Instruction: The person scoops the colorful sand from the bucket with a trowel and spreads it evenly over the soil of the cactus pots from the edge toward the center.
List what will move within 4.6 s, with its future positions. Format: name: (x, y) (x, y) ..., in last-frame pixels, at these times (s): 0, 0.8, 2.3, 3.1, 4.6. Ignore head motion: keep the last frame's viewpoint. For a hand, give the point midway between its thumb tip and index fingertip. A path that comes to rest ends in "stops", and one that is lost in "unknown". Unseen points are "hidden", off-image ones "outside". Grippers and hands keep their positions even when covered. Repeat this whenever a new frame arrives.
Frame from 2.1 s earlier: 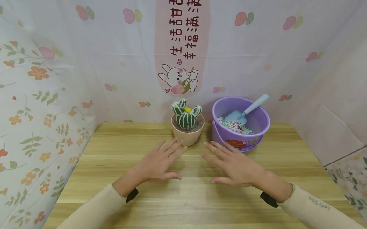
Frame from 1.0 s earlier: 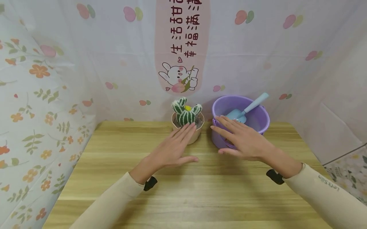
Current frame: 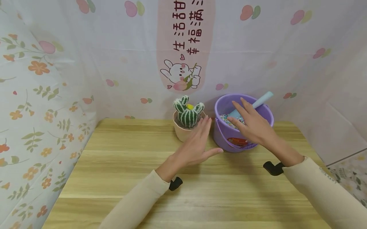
light blue plastic trowel: (252, 106) (252, 106) hidden (246, 108) (243, 106)
left hand: (218, 134) (224, 131) (223, 127) (226, 125) (228, 124)
right hand: (234, 110) (260, 93) unknown

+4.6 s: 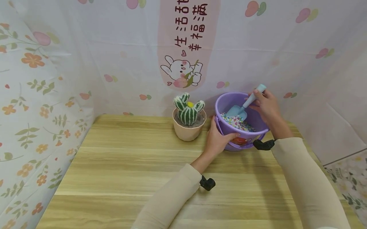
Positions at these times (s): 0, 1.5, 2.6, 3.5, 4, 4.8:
light blue plastic trowel: (245, 106) (245, 112) (246, 110) (247, 106) (248, 105) (253, 104)
right hand: (256, 91) (252, 96) (259, 94) (267, 92) (272, 89) (279, 91)

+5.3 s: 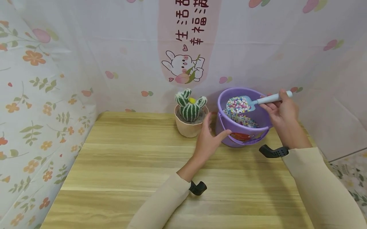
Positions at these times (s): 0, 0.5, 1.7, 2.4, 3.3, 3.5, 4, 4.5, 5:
light blue plastic trowel: (256, 102) (255, 104) (247, 112) (242, 116) (237, 120) (236, 122) (236, 125) (233, 127) (233, 128)
cactus in a beige pot: (191, 115) (191, 115) (191, 115) (191, 115) (191, 115) (191, 116) (189, 121) (187, 126) (188, 129)
left hand: (222, 120) (212, 122) (190, 117) (186, 117) (190, 115) (189, 116) (186, 122) (185, 127) (186, 131)
right hand: (286, 89) (285, 91) (278, 100) (272, 105) (266, 111) (265, 112) (265, 116) (261, 118) (260, 120)

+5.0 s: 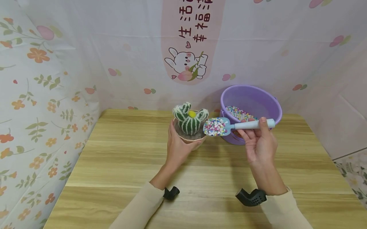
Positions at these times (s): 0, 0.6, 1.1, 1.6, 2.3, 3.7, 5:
right hand: (264, 117) (261, 118) (259, 119) (260, 118) (259, 116) (262, 111) (259, 110)

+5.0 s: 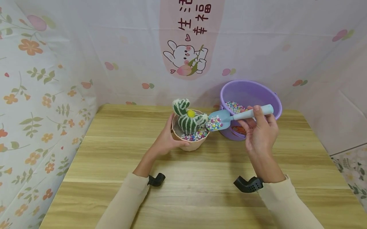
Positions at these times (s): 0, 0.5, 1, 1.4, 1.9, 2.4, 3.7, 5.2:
light blue plastic trowel: (236, 117) (236, 116) (236, 115) (235, 114) (234, 114) (233, 113) (226, 111) (267, 85)
right hand: (259, 106) (259, 106) (258, 104) (257, 103) (256, 102) (253, 101) (241, 102) (291, 71)

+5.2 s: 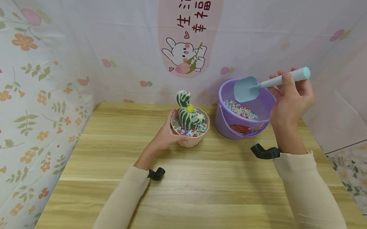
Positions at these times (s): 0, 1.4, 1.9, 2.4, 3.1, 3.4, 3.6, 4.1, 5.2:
light blue plastic trowel: (266, 84) (267, 89) (256, 86) (249, 89) (242, 92) (243, 93) (244, 94) (247, 97) (247, 99)
right hand: (290, 70) (274, 74) (262, 73) (256, 77) (246, 85) (246, 86) (248, 85) (254, 79) (259, 80)

